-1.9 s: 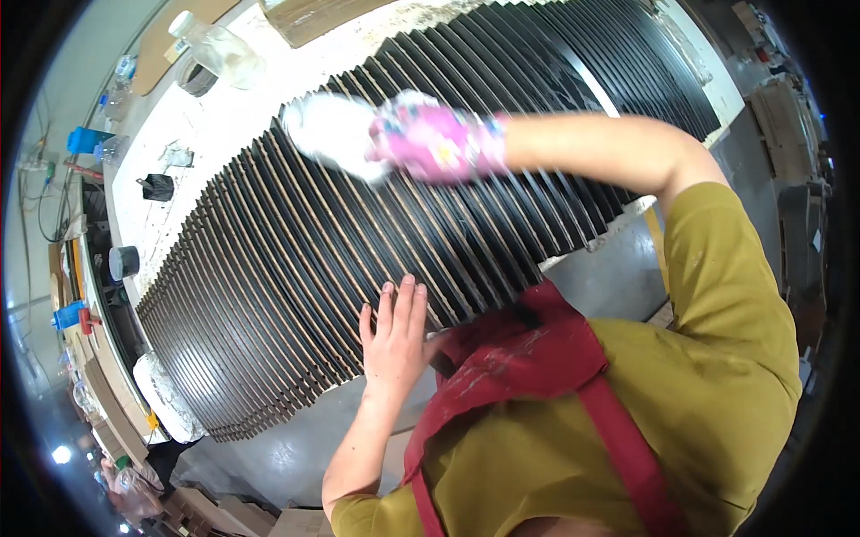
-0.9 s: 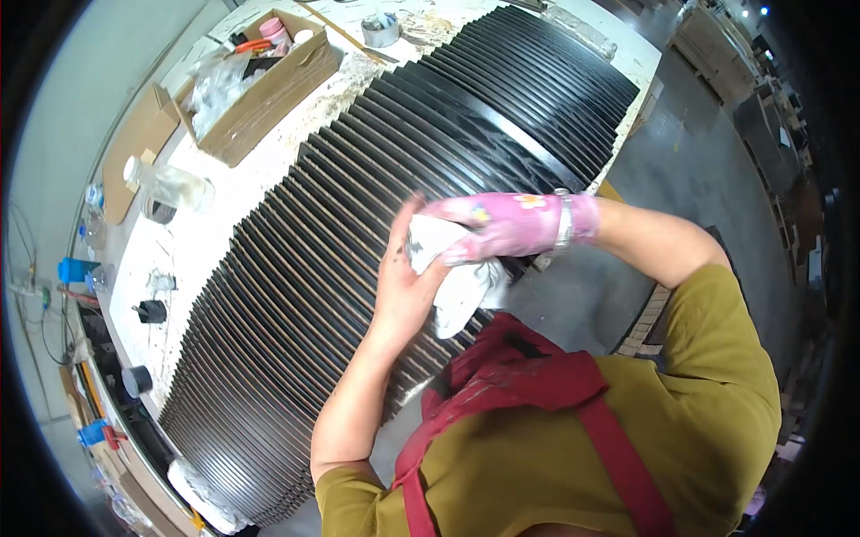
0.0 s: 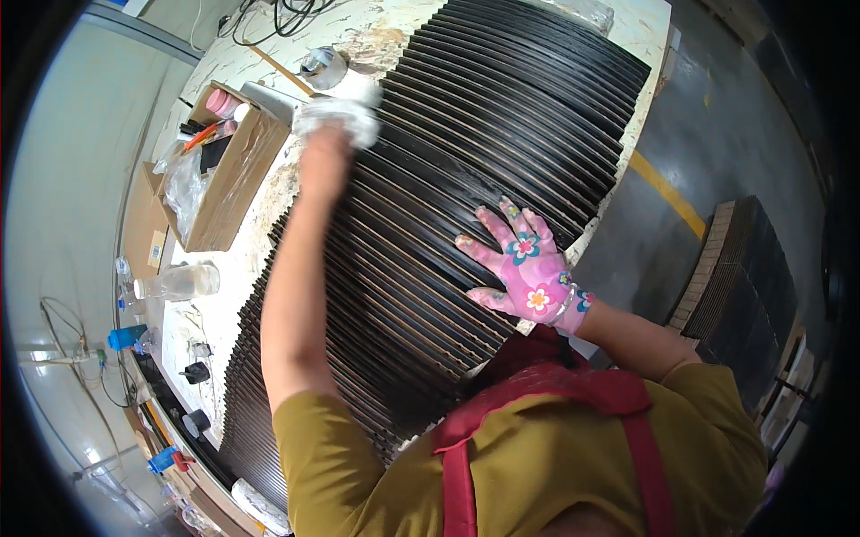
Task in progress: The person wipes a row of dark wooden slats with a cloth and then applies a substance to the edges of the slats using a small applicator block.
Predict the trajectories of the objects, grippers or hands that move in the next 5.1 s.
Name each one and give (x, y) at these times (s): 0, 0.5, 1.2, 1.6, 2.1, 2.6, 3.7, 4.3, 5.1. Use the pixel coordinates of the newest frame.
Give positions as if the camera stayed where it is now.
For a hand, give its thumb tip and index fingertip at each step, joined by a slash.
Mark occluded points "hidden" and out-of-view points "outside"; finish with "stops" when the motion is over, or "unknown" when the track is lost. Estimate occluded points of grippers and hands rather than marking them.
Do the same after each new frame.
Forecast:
white cloth: (339, 121) (348, 97) (594, 69) (388, 37) (380, 253) (355, 287) (330, 324) stops
small applicator block: (199, 349) (199, 349) (199, 349) (199, 349) (199, 349) (199, 349) (199, 349) (190, 343) (184, 370)
left hand: (351, 143)/(346, 136) (351, 116)/(346, 112) (566, 111)/(577, 92) (393, 34)/(383, 45) (349, 233)/(349, 208) (305, 419)/(275, 404) (185, 413)/(185, 410) (188, 363)/(186, 362) (187, 375)/(190, 374)
right hand: (472, 294)/(464, 239) (514, 238)/(516, 185) (529, 216)/(535, 164) (527, 214)/(533, 160) (551, 184)/(549, 136) (377, 308)/(353, 265) (220, 351)/(214, 337) (204, 341)/(200, 328) (190, 367)/(185, 351)

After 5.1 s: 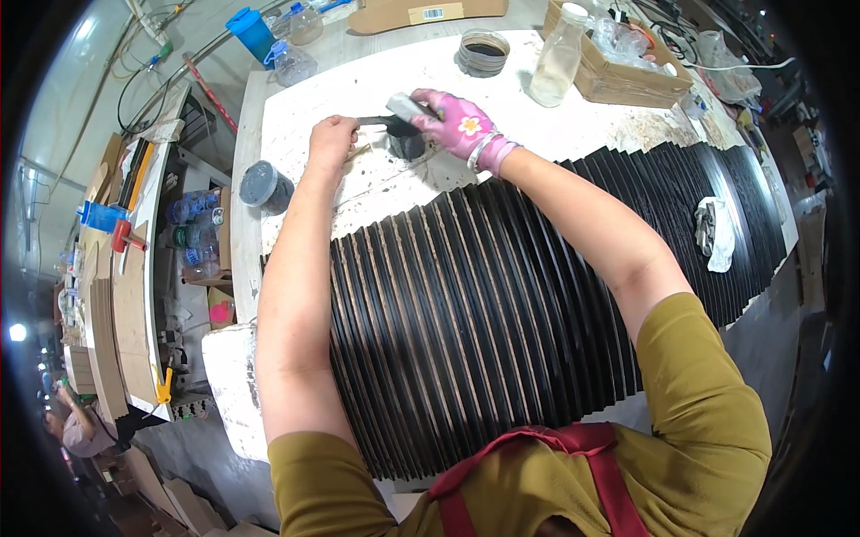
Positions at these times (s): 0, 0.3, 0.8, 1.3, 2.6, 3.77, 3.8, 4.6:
small applicator block: (406, 109) (401, 104) (419, 113) (416, 114) (442, 121) (287, 259) (291, 262) (277, 253)
thin metal spatula: (375, 121) (366, 115) (386, 128) (380, 129) (377, 132) (400, 123) stops
left hand: (356, 124)/(359, 129) (342, 121)/(344, 125) (369, 138)/(374, 143) (363, 145)/(367, 150) (356, 131)/(357, 144) (349, 459)/(320, 453) stops
right hand: (415, 116)/(414, 99) (410, 119)/(410, 100) (436, 111)/(427, 114) (437, 117)/(423, 119) (463, 125)/(450, 127) (302, 237)/(290, 242) (315, 241)/(304, 247) (289, 244)/(267, 247)

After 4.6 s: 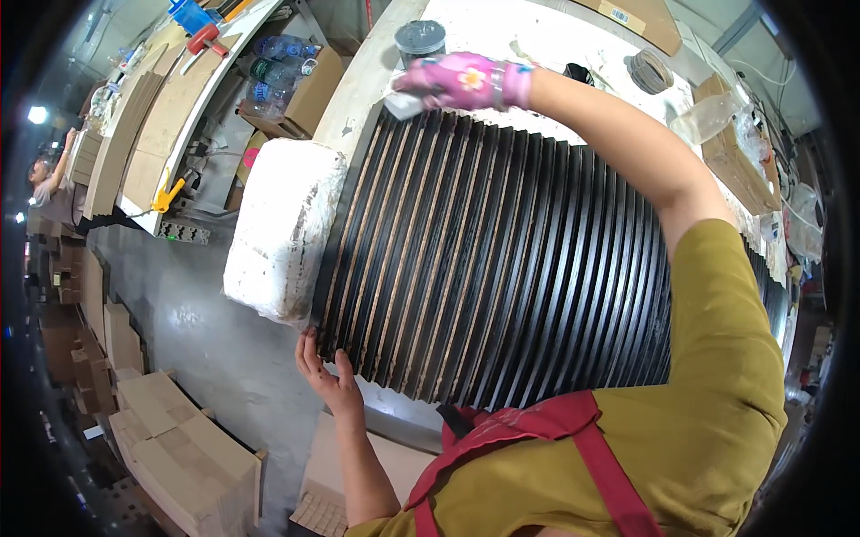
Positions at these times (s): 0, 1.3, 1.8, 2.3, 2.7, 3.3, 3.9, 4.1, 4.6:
small applicator block: (404, 103) (373, 142) (376, 177) (410, 190) (385, 305) (356, 321) (371, 378) (368, 361) (393, 373)
left hand: (338, 350)/(311, 331) (341, 348)/(310, 331) (314, 348)/(314, 327) (314, 349)/(314, 329) (316, 349)/(314, 328) (309, 339)/(315, 319) (310, 327)/(319, 315) (307, 324)/(314, 312) (304, 326)/(309, 312)
right hand: (423, 102)/(397, 92) (383, 147)/(367, 132) (390, 185)/(376, 164) (426, 188)/(397, 171) (385, 271)/(366, 253) (365, 299)/(334, 287) (388, 366)/(355, 368) (384, 351)/(350, 345) (416, 366)/(377, 365)

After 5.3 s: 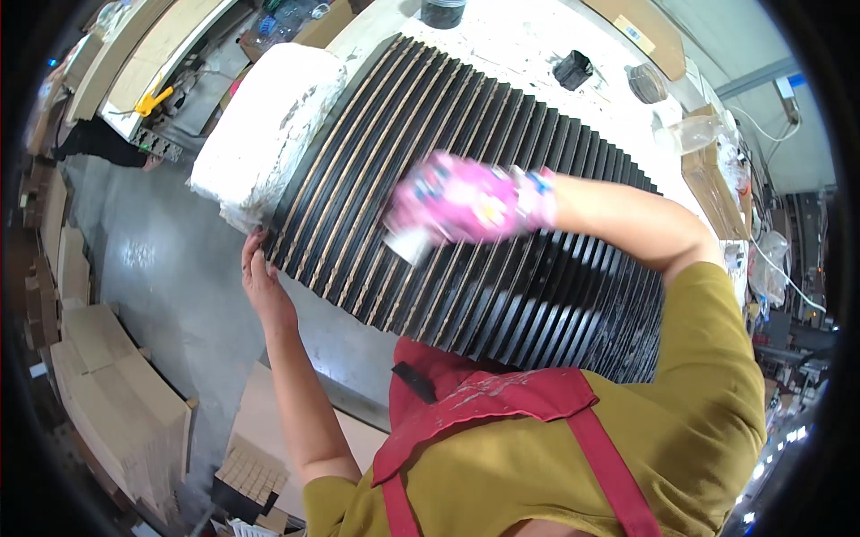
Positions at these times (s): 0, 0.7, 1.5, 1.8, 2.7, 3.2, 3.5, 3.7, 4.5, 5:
small applicator block: (410, 243) (430, 63) (486, 59) (484, 119) (517, 94) (531, 85) (496, 140) (493, 279) (445, 334) (403, 331)
left hand: (258, 252)/(261, 232) (261, 251)/(266, 230) (252, 268)/(243, 255) (357, 343)/(313, 314) (384, 336)/(331, 317) (406, 341)/(361, 321) (423, 346)/(374, 323) (434, 350)/(375, 324) (431, 337)/(384, 316) (426, 334)/(386, 312)
right hand: (430, 246)/(399, 230) (439, 70)/(434, 55) (496, 65)/(484, 44) (497, 124)/(474, 101) (531, 103)/(520, 76) (539, 92)/(532, 71) (517, 145)/(500, 119) (507, 283)/(493, 258) (469, 329)/(438, 316) (426, 324)/(396, 316)

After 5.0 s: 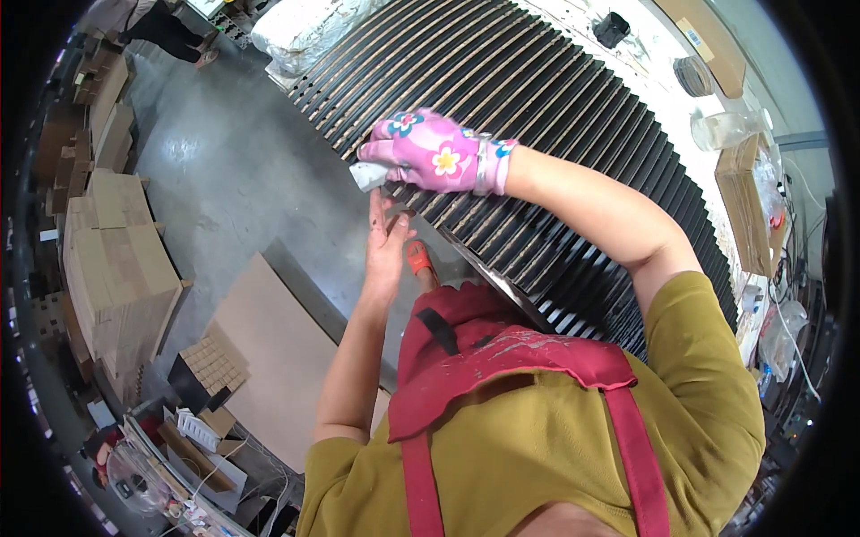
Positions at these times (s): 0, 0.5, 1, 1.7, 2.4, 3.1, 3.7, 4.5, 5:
small applicator block: (370, 175) (449, 236) (452, 230) (413, 185) (526, 272) (483, 154) (538, 111) (617, 76) (565, 57)
left hand: (402, 217)/(374, 190) (404, 218)/(372, 191) (407, 221)/(376, 193) (439, 238)/(407, 211) (433, 265)/(413, 238) (455, 269)/(425, 234) (409, 268)/(396, 239) (420, 260)/(425, 258) (423, 269)/(427, 263)
right hand: (393, 176)/(368, 159) (476, 230)/(440, 217) (475, 230)/(449, 214) (432, 189)/(400, 163) (545, 275)/(511, 259) (495, 178)/(476, 131) (553, 121)/(548, 115) (609, 75)/(612, 60) (566, 64)/(569, 41)

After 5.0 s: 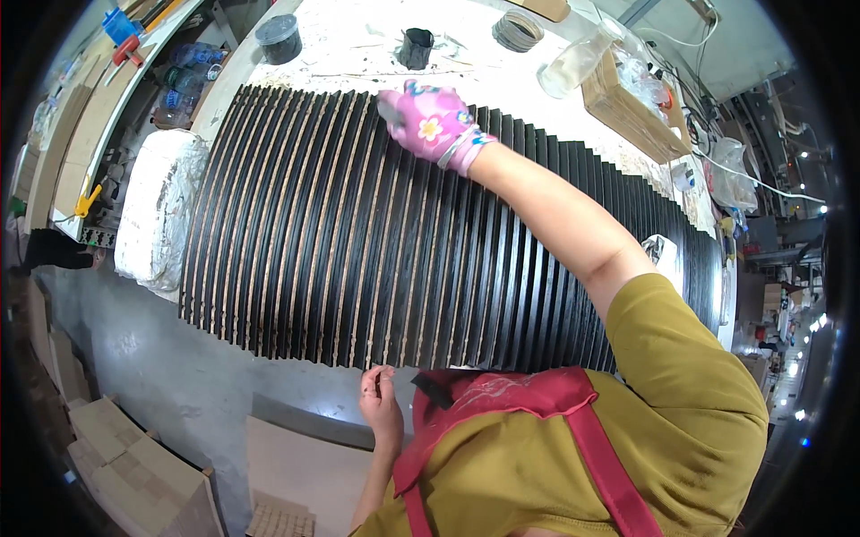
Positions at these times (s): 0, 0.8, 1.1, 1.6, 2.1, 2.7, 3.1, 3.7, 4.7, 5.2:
small applicator block: (390, 113) (486, 93) (453, 86) (484, 120) (482, 264) (487, 110) (480, 217) (470, 358) (461, 295) (484, 209)
left hand: (384, 376)/(383, 369) (385, 378)/(389, 375) (397, 377)/(401, 374) (413, 381)/(419, 377) (431, 380)/(431, 377) (443, 369)/(441, 367) (446, 370)/(443, 368) (450, 363)/(447, 356) (431, 377)/(440, 357) (430, 377)/(440, 366)
right hand: (394, 119)/(385, 93) (480, 92)/(481, 78) (464, 97)/(449, 72) (494, 125)/(472, 108) (489, 239)/(470, 228) (478, 122)/(474, 113) (486, 225)/(469, 204) (485, 340)/(460, 325) (485, 305)/(460, 277) (489, 220)/(479, 186)

